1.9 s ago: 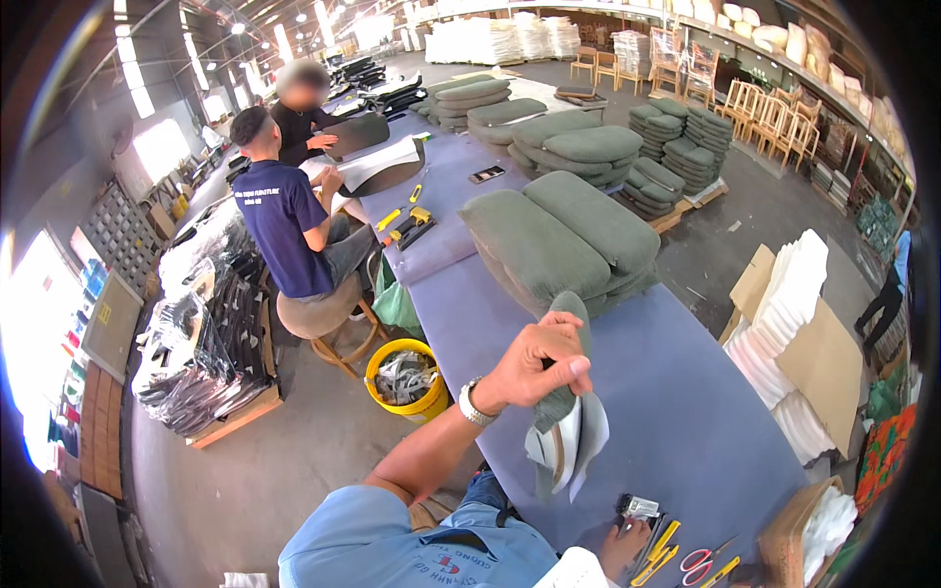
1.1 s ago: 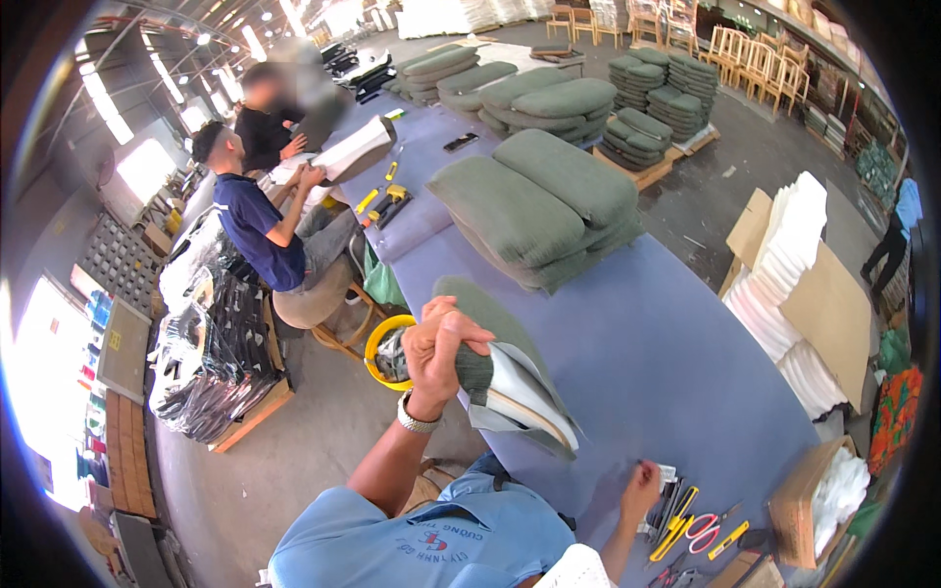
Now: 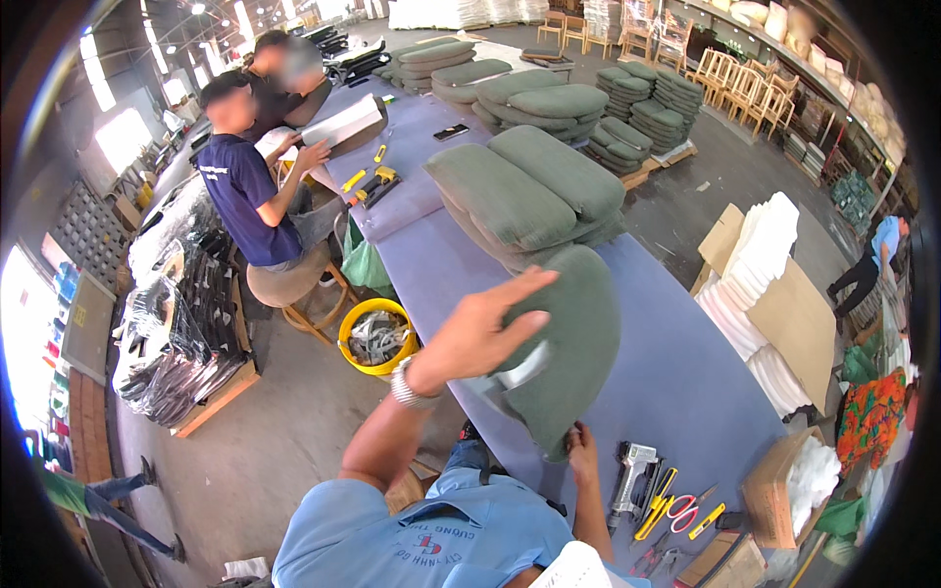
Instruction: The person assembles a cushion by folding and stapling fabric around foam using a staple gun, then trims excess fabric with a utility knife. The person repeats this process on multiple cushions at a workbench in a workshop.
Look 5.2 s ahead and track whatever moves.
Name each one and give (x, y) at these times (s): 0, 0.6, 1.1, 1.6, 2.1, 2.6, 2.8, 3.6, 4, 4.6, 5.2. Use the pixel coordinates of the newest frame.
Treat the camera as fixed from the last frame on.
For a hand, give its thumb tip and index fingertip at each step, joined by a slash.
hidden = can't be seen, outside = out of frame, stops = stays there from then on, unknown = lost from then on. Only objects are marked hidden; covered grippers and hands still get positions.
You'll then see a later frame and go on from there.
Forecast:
green fabric-covered cushion: (559, 353) (645, 360) (662, 349) (612, 357) (519, 382) (479, 416) (475, 421) (604, 379) (534, 355) (526, 362) (524, 375)
left hand: (541, 324)/(548, 274) (662, 374)/(645, 308) (669, 351)/(658, 300) (590, 376)/(603, 312) (511, 361)/(488, 306) (396, 397)/(379, 352) (362, 399)/(363, 363) (577, 406)/(581, 334) (491, 375)/(490, 316) (535, 353)/(530, 319) (563, 369)/(546, 325)
right hand: (568, 431)/(570, 424) (691, 294)/(668, 292) (705, 290)/(677, 286) (677, 288)/(650, 311) (590, 373)/(573, 373) (589, 413)/(564, 414) (590, 416)/(570, 413) (631, 334)/(628, 344) (568, 345)/(583, 311) (571, 334)/(569, 301) (557, 390)/(564, 361)

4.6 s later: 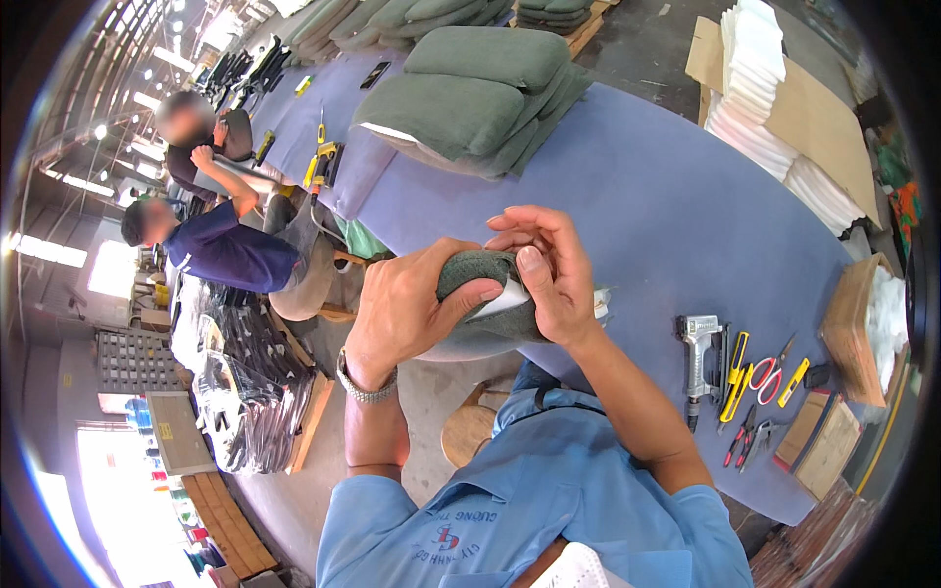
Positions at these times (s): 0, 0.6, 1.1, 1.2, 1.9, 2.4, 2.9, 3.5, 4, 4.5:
green fabric-covered cushion: (485, 306) (500, 314) (506, 307) (509, 306) (549, 278) (507, 279) (552, 267) (592, 274) (576, 310) (611, 243)
left hand: (492, 290)/(474, 251) (529, 299)/(492, 253) (458, 210)/(472, 175) (459, 220)/(455, 173) (468, 334)/(491, 321) (452, 245)/(434, 210) (550, 298)/(500, 216) (559, 303)/(566, 250) (574, 228)/(589, 199) (601, 140)/(609, 149)
right hand: (521, 253)/(508, 210) (545, 316)/(549, 272) (534, 328)/(542, 276) (551, 309)/(548, 279) (568, 291)/(564, 282) (570, 393)/(561, 390) (567, 301)/(578, 229) (593, 255)/(591, 246) (622, 184)/(621, 169) (632, 114)/(634, 123)

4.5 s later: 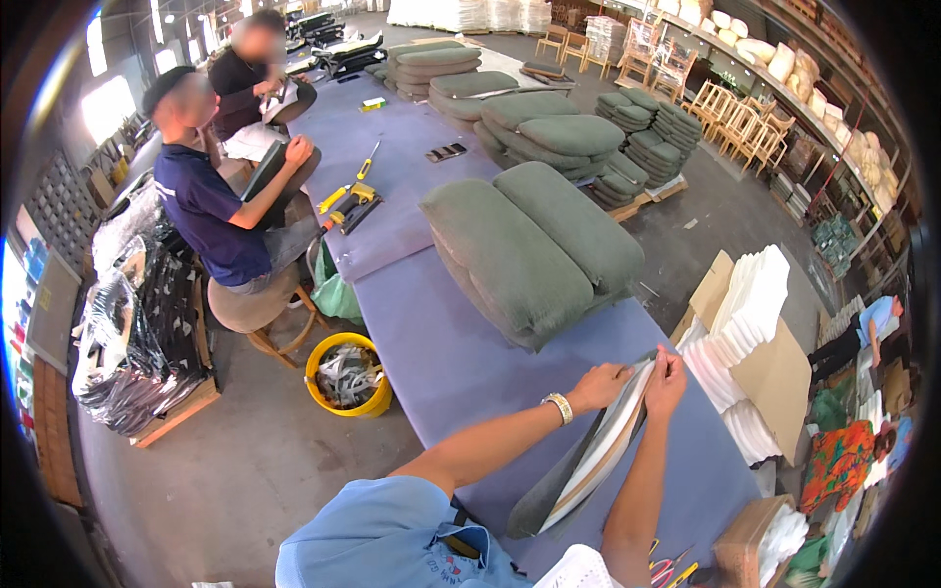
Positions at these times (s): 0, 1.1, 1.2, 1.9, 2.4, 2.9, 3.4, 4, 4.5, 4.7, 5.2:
green fabric-covered cushion: (591, 448) (596, 448) (595, 450) (581, 462) (591, 459) (596, 438) (631, 432) (627, 431) (630, 424) (627, 422) (634, 426)
left hand: (633, 369)/(628, 373) (672, 380)/(655, 393) (673, 383)/(656, 395) (651, 410)/(646, 383) (648, 394)/(649, 390) (643, 391)/(648, 386) (650, 422)/(659, 414) (682, 399)/(659, 413) (673, 386)/(665, 396) (648, 397)/(650, 382) (643, 398)/(645, 403)
right hand: (662, 355)/(658, 361) (663, 381)/(661, 392) (665, 383)/(662, 395) (668, 389)/(659, 402) (660, 397)/(660, 400) (661, 391)/(659, 393) (677, 416)/(672, 421) (680, 408)/(673, 412) (669, 405)/(661, 410) (664, 396)/(657, 400) (665, 409)/(656, 413)

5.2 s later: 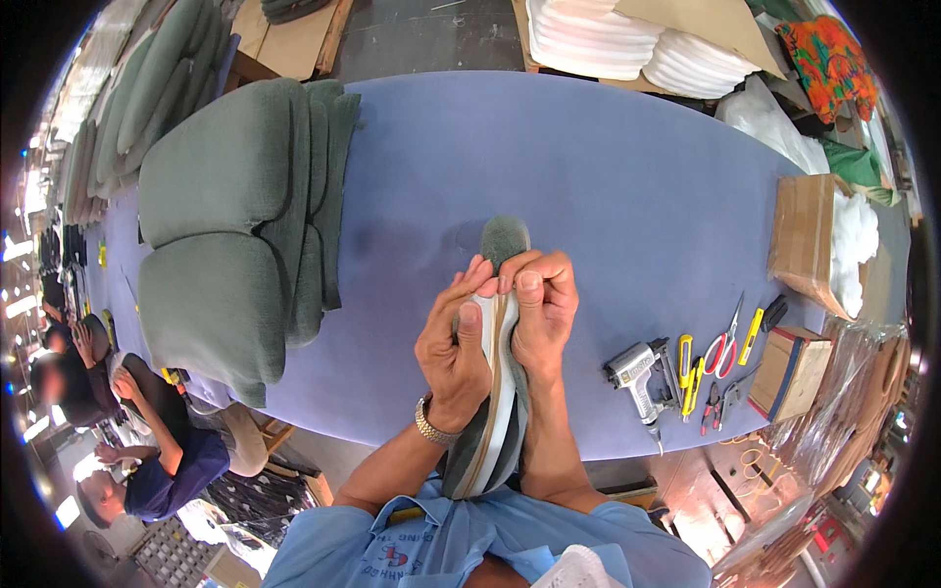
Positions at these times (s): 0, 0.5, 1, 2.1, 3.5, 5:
green fabric-covered cushion: (493, 365) (521, 366) (528, 371) (546, 363) (534, 357) (546, 361)
silver pneumatic staple gun: (641, 378) (641, 378) (641, 378) (651, 375) (645, 304) (641, 302)
left hand: (469, 302)/(491, 280) (527, 227)/(560, 213) (573, 234)/(591, 210) (589, 277)/(584, 205) (579, 254)/(599, 220) (633, 211)/(601, 247)
right hand: (530, 272)/(524, 281) (591, 281)/(584, 292) (611, 279)/(600, 290) (633, 392)/(658, 352) (646, 350)/(627, 258) (639, 336)/(616, 246)

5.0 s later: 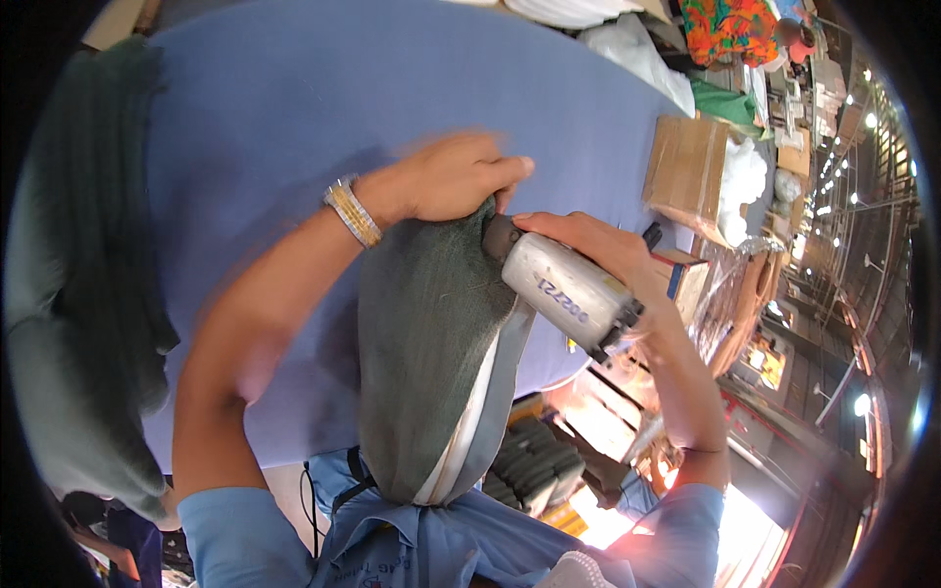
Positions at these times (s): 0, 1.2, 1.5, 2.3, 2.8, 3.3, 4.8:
green fabric-covered cushion: (441, 356) (552, 572) (518, 568) outside (518, 538) (500, 540) (265, 484)
silver pneumatic staple gun: (566, 291) (521, 486) stops
left hand: (532, 164)/(483, 204) outside (552, 581)/outside outside (536, 550)/outside (527, 549)/outside outside
right hand: (551, 315)/(521, 216) (718, 534)/(599, 543) outside/(531, 568) outside (735, 496)/(729, 418) (655, 575)/(601, 534) (331, 372)/(317, 320)

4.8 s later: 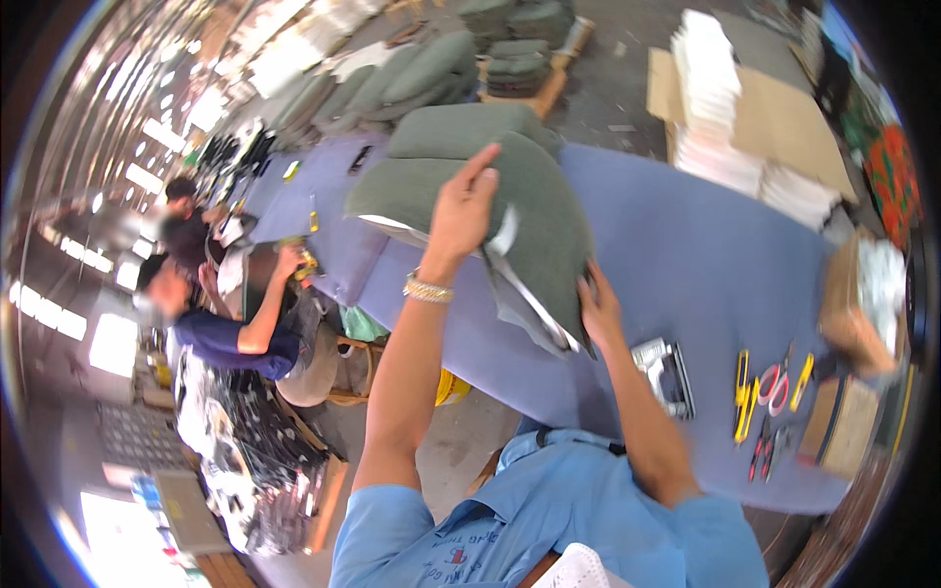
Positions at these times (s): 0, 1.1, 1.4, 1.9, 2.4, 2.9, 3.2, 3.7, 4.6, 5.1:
green fabric-covered cushion: (532, 250) (589, 246) (542, 307) (532, 349) (549, 340) (609, 326) (604, 317) (598, 305) (608, 320) (608, 324)
left hand: (492, 171)/(499, 154) (626, 186)/(572, 200) (521, 304)/(507, 298) (438, 409)/(456, 400) (451, 390)/(476, 387) (505, 340)/(518, 356) (495, 336)/(507, 355) (492, 326)/(507, 351) (508, 340)/(517, 357) (510, 342)/(517, 354)
right hand: (585, 281)/(594, 262) (611, 257)/(632, 275) (565, 341)/(579, 345) (629, 263)/(627, 258) (650, 235)/(626, 251) (698, 434)/(693, 437) (684, 416)/(681, 416) (673, 402)/(673, 402) (641, 378)/(643, 378) (630, 372)/(632, 371)

